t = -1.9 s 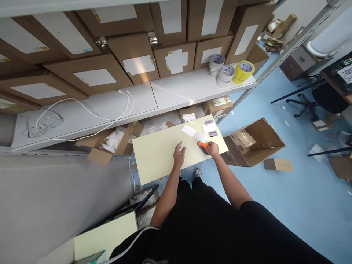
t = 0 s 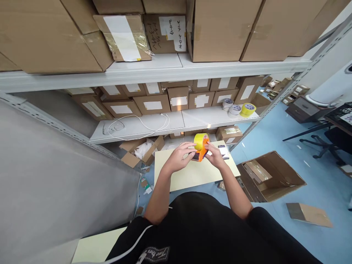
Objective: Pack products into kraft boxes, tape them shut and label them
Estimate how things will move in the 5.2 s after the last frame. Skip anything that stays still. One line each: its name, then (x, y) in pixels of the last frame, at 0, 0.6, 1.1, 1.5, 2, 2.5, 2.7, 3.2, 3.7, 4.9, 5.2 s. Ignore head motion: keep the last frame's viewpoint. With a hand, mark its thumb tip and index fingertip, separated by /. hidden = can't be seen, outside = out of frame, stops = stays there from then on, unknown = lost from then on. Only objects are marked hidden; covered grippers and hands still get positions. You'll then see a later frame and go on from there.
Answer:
orange and blue tape dispenser: (201, 148) (187, 149) (190, 147) (193, 148) (194, 149) (200, 147) (204, 145) (215, 129) (211, 114) hidden hidden
left hand: (194, 154)/(200, 153) (178, 149)/(183, 150) (180, 148)/(186, 146) (181, 149)/(188, 146) (185, 144)/(188, 147) (182, 138)/(185, 140) (181, 131)/(183, 132) (188, 127)/(178, 118) (193, 130)/(187, 122) (116, 261)/(104, 260) outside
right hand: (201, 153)/(202, 150) (190, 157)/(191, 152) (193, 156)/(194, 149) (196, 157)/(198, 149) (198, 158)/(198, 150) (203, 154)/(204, 147) (207, 152)/(207, 145) (214, 134)/(216, 129) (213, 117)/(213, 113) (130, 221)/(122, 215) outside/(88, 262)

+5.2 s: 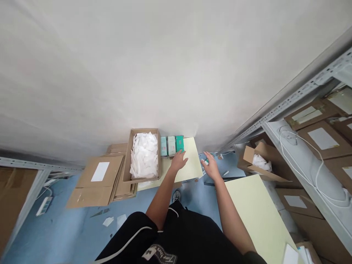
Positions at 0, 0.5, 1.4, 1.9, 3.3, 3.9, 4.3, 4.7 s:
green product box with white lid: (180, 144) (181, 146) (186, 163) (215, 174) (273, 220) (277, 218) stops
left hand: (187, 158)/(185, 152) (184, 160)/(185, 153) (184, 168)/(182, 164) (214, 177)/(212, 169) (277, 225)/(285, 222) (284, 220)/(286, 218) (280, 216)/(285, 218) (271, 218)/(286, 218)
right hand: (202, 160)/(203, 152) (191, 159)/(192, 153) (187, 166)/(187, 167) (217, 178)/(219, 172) (265, 216)/(273, 218) (271, 222)/(277, 223) (274, 219)/(274, 223) (281, 228)/(278, 227)

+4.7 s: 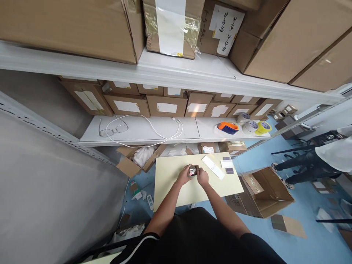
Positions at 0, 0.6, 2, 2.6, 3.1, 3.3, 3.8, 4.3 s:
green product box with white lid: (193, 171) (192, 171) hidden (199, 176) stops
pink tumbler: (193, 172) (192, 171) (206, 166) (208, 163) (211, 158) (209, 159) (209, 160) (202, 165)
right hand: (198, 171)/(197, 171) (194, 172)/(195, 168) (210, 159)/(212, 153) (212, 171)/(209, 150) (212, 173)/(217, 147) (212, 174)/(217, 147) (211, 172)/(215, 149) (204, 173)/(205, 158)

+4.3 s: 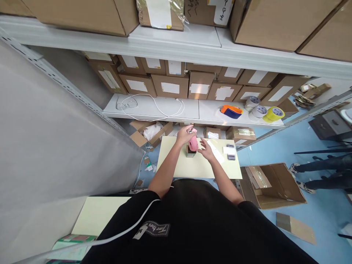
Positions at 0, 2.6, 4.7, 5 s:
pink tumbler: (193, 141) (192, 150) hidden hidden
left hand: (195, 133)/(194, 126) (189, 148)/(190, 144) (194, 153)/(191, 144) (188, 147)/(190, 144)
right hand: (197, 150)/(201, 138) (193, 150)/(198, 151) (194, 148)/(197, 151) (193, 150)/(192, 150)

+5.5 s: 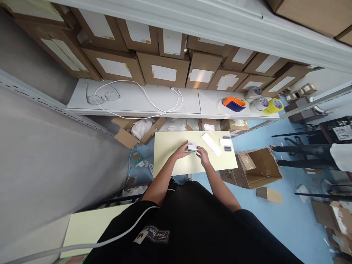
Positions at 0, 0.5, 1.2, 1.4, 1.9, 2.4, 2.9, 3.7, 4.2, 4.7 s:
orange and blue tape dispenser: (234, 104) (234, 104) (234, 104) (234, 104) (234, 104) (234, 104) (232, 101) (210, 148) (214, 158) (216, 160)
green product box with white lid: (191, 148) (191, 147) (184, 143) (168, 140) (161, 138) (167, 139) stops
left hand: (191, 151)/(192, 144) (190, 150)/(192, 144) (181, 145)/(178, 140) (167, 140)/(163, 136) (160, 139)/(149, 133) (195, 133)/(197, 125) (197, 144)/(197, 139) (198, 152)/(196, 147) (201, 166)/(200, 160) (183, 203)/(181, 191)
right hand: (198, 148)/(196, 146) (195, 149)/(196, 148) (184, 146)/(184, 143) (169, 142)/(169, 138) (191, 141)/(191, 137) (231, 125)/(232, 119) (233, 108)/(231, 103) (212, 153)/(210, 152) (217, 163)/(214, 160) (207, 172)/(205, 165)

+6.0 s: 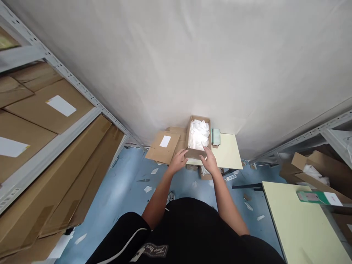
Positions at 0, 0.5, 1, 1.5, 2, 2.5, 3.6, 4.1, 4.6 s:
flattened kraft box with white label: (163, 147) (164, 146) (167, 148) (162, 142) (207, 149) (299, 205) (314, 206) (319, 215) (333, 234)
left hand: (187, 159)/(188, 151) (152, 150)/(150, 148) (155, 152)/(154, 152) (145, 149)/(146, 149) (186, 152)/(189, 144) (275, 189)/(272, 177) (309, 197)/(313, 197) (319, 210)/(322, 208) (333, 238)/(339, 228)
right hand: (201, 156)/(202, 147) (174, 159)/(174, 152) (173, 162)/(174, 155) (172, 149)/(179, 143) (223, 165)/(227, 157) (321, 250)/(329, 244) outside outside outside

